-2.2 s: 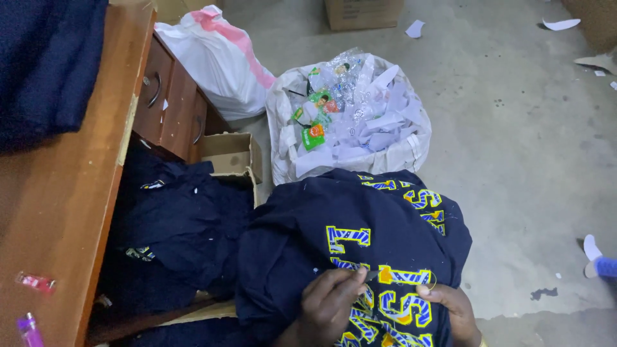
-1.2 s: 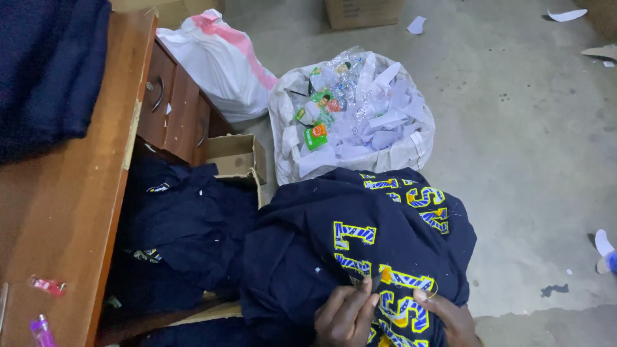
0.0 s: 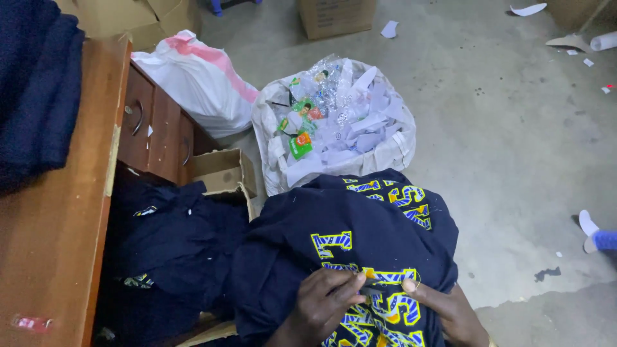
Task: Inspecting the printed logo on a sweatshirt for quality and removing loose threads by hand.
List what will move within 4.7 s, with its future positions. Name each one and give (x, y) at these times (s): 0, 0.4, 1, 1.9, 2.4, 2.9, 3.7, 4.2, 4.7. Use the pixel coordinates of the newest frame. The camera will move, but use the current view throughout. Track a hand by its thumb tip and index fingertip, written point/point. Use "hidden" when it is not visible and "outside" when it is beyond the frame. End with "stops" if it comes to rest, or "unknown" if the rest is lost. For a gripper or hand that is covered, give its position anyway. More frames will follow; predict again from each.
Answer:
purple-handled thread snips: (367, 282) (376, 282) (380, 272) (365, 273) (369, 273) (370, 271) (373, 272) (372, 272) (367, 272)
left hand: (364, 295)/(364, 279) (368, 290)/(370, 275) (374, 283)/(377, 263) (360, 280)/(372, 263) (362, 280)/(369, 261) (361, 278)/(368, 266) (360, 278)/(372, 266) (363, 276)/(371, 265) (361, 281)/(369, 265)
right hand: (409, 282)/(399, 260) (408, 283)/(402, 258) (419, 271)/(411, 250) (414, 269)/(408, 251) (415, 271)/(411, 252) (412, 274)/(412, 254) (411, 277)/(410, 251) stops

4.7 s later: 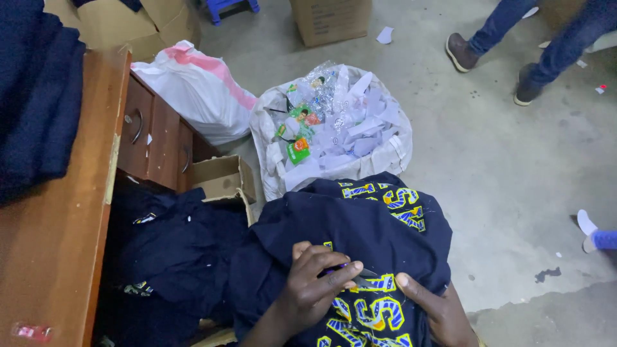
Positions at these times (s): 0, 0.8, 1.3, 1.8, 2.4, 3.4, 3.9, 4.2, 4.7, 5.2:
purple-handled thread snips: (359, 275) (362, 275) (367, 279) (363, 280) (323, 261) (324, 260) (324, 258) (326, 257) (335, 274) (335, 272)
left hand: (353, 284)/(360, 267) (347, 278)/(360, 264) (351, 278)/(367, 272) (357, 284)/(367, 273) (321, 268)/(324, 252) (323, 267)/(320, 251) (322, 266)/(318, 251) (322, 267)/(321, 250) (331, 284)/(327, 263) (331, 276)/(332, 262)
right hand: (403, 276)/(398, 252) (399, 281)/(393, 258) (397, 286)/(391, 264) (395, 287)/(390, 256) (401, 254)/(373, 270) unknown

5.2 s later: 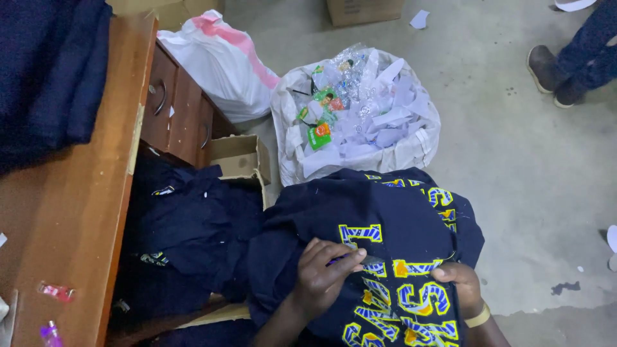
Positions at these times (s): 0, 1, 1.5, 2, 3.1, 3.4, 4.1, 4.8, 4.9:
navy sweatshirt with yellow and blue lettering: (361, 258) (362, 253) (361, 256) (359, 252) (356, 244) (358, 248) (358, 253) stops
purple-handled thread snips: (366, 262) (363, 262) (363, 267) (361, 256) (360, 256) (361, 250) (352, 258) (358, 260) (359, 261)
left hand: (361, 266)/(365, 253) (359, 272)/(358, 254) (362, 273)/(363, 257) (359, 264)/(359, 249) (360, 263)/(363, 251) (358, 258)/(359, 242) (353, 260)/(354, 245) (357, 267)/(357, 251) (358, 266)/(358, 251)
right hand: (439, 272)/(415, 263) (447, 271)/(410, 256) (446, 270)/(407, 259) (439, 263)/(424, 262) (439, 252)/(427, 254) (423, 251)/(401, 253) (418, 263)/(411, 264) (424, 248)/(410, 252) (425, 249)/(412, 253)

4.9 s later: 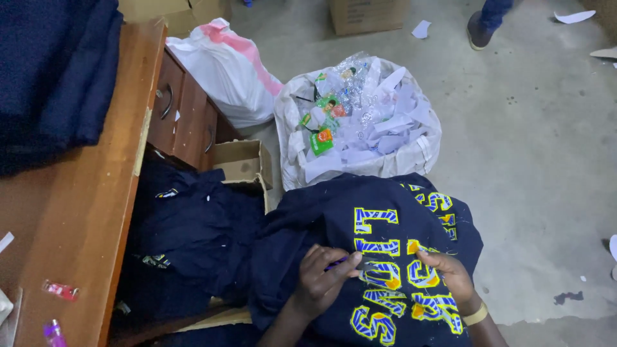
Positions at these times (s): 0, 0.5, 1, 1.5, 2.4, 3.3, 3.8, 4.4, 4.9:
purple-handled thread snips: (360, 264) (360, 273) (357, 270) (361, 272) (366, 273) (368, 278) (362, 271) (358, 256) (359, 264)
left hand: (358, 269)/(359, 254) (358, 278)/(359, 265) (357, 273)/(359, 264) (364, 277)/(363, 260) (363, 272)/(367, 262) (363, 280)/(369, 269) (360, 277)/(360, 258) (357, 265)/(355, 245) (356, 272)/(355, 251)
right hand: (425, 254)/(412, 258) (425, 251)/(412, 254) (424, 259)/(415, 253) (424, 259)/(413, 252) (424, 261)/(415, 257) (427, 262)/(416, 265) (421, 264)/(410, 239) (405, 274)/(395, 270) (407, 267)/(403, 245)

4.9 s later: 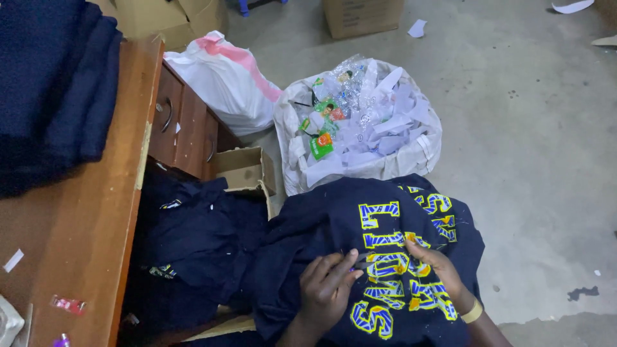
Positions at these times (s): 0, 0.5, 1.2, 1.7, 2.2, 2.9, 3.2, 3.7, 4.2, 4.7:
purple-handled thread snips: (359, 264) (359, 265) (358, 268) (357, 268) (362, 269) (360, 273) (362, 273) (363, 281) (342, 284) (345, 283)
left hand: (357, 272)/(354, 251) (357, 274)/(353, 256) (356, 277)/(348, 259) (355, 273)/(351, 260) (359, 273)/(355, 260) (359, 278)/(352, 262) (359, 277)/(354, 261) (360, 287)/(354, 272) (343, 291)/(339, 270) (343, 292)/(340, 272)
right hand: (411, 267)/(406, 245) (413, 276)/(407, 250) (410, 272)/(408, 242) (415, 272)/(409, 246) (415, 278)/(408, 251) (416, 273)/(410, 249) (419, 271)/(410, 249) (412, 277)/(411, 243) (401, 309)/(393, 292) (406, 305)/(400, 292)

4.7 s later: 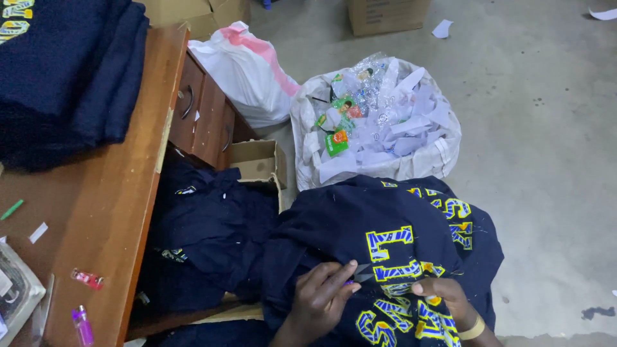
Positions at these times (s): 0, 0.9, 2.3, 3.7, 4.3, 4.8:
purple-handled thread snips: (359, 276) (360, 273) (362, 271) (369, 262) stops
left hand: (356, 285)/(354, 265) (358, 282)/(356, 260) (357, 281)/(358, 261) (361, 273)/(362, 251) (361, 276)/(367, 261) (363, 271)/(365, 256)
right hand: (417, 305)/(412, 291) (415, 306)/(408, 295) (415, 313)/(412, 302) (416, 314)/(409, 293) (420, 316)/(417, 296) (423, 317)/(419, 299)

